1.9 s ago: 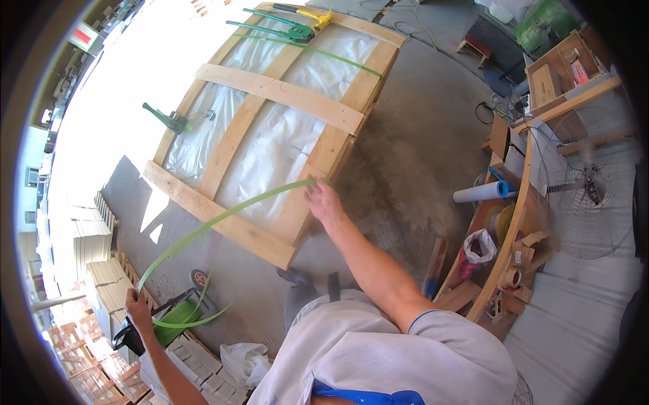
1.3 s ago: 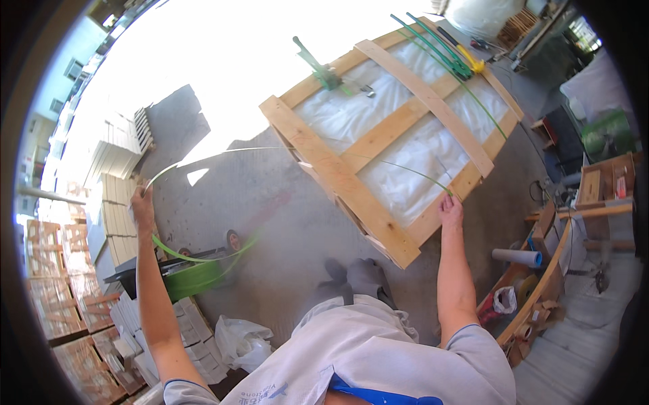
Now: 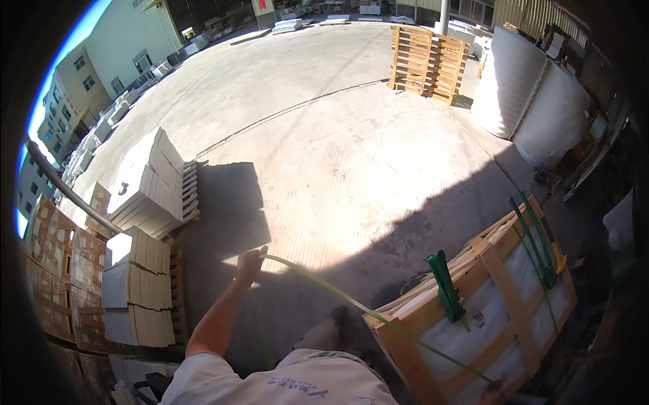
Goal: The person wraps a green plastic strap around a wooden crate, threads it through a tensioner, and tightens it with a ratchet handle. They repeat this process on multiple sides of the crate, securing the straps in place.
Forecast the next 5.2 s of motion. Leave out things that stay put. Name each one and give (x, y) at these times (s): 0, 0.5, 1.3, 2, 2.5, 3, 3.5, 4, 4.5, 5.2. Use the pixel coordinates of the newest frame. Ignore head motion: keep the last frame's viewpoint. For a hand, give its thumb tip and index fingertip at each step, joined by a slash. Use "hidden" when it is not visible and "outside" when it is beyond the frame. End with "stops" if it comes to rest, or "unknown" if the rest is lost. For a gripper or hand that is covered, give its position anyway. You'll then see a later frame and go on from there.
green plastic strap: (350, 300) (405, 316) (478, 257) (462, 308) (474, 319) (470, 325) (473, 315) (469, 321) (463, 331) (462, 336)
green ratchet strap tensioner: (448, 296) (448, 296) (448, 296) (448, 296) (448, 296) (443, 303) (439, 310) (442, 308) stops
left hand: (264, 250)/(258, 262) (285, 197)/(287, 192) (420, 104)/(422, 103) (381, 200)/(385, 205) (470, 292)/(463, 293) (453, 288)/(452, 287) (465, 283)/(462, 283) (453, 279)/(452, 280) (438, 281)/(436, 286) (443, 288)/(440, 291)
right hand: (500, 380)/(498, 376) (489, 386)/(490, 381) (504, 371)/(506, 366) (478, 302)/(475, 293) (463, 268)/(460, 259) (441, 288)/(424, 300) (431, 299)/(423, 303) (436, 298)/(427, 301) (442, 297)/(434, 304) (440, 302)/(431, 312)

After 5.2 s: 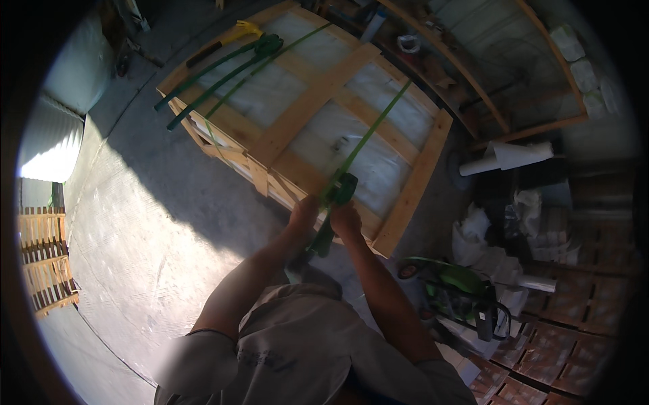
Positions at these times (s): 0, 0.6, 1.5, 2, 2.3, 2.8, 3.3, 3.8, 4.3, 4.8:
green plastic strap: (353, 155) (356, 154) (356, 156) (356, 156) (364, 154) (368, 139) stops
green ratchet strap tensioner: (341, 194) (336, 193) (332, 193) (328, 190) (338, 189) (339, 190) (341, 191) (346, 187) stops
left hand: (315, 202)/(316, 202) (315, 202)/(318, 194) (318, 201)/(320, 191) (322, 206)/(323, 200) (338, 214)/(333, 208) (328, 217)/(328, 201) (323, 225)/(321, 205) (322, 232)/(322, 209) (325, 227)/(318, 218) (329, 226)/(321, 225)
right hand: (335, 202)/(345, 206) (342, 202)/(350, 209) (349, 193)/(351, 199) (354, 195)/(350, 192) (356, 192)/(350, 192) (351, 198)/(346, 195) (347, 198)/(347, 197) (321, 228)/(330, 214) (364, 188)/(363, 182) (359, 192)/(360, 188)

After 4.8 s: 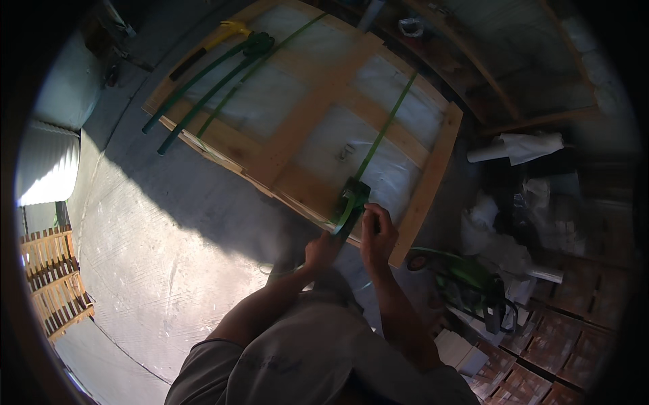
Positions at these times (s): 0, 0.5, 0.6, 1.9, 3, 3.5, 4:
left hand: (338, 238)/(330, 237) (338, 239)/(332, 237) (339, 240)/(333, 238) (340, 240)/(331, 242) (332, 236)/(326, 229) (317, 231)/(319, 230) (296, 187)/(300, 197)
right hand: (368, 213)/(369, 208) (368, 207)/(367, 201) (361, 219)/(360, 212) (392, 147)/(389, 147) (332, 237)/(332, 231) (366, 169)/(367, 167) (347, 155)/(349, 152)

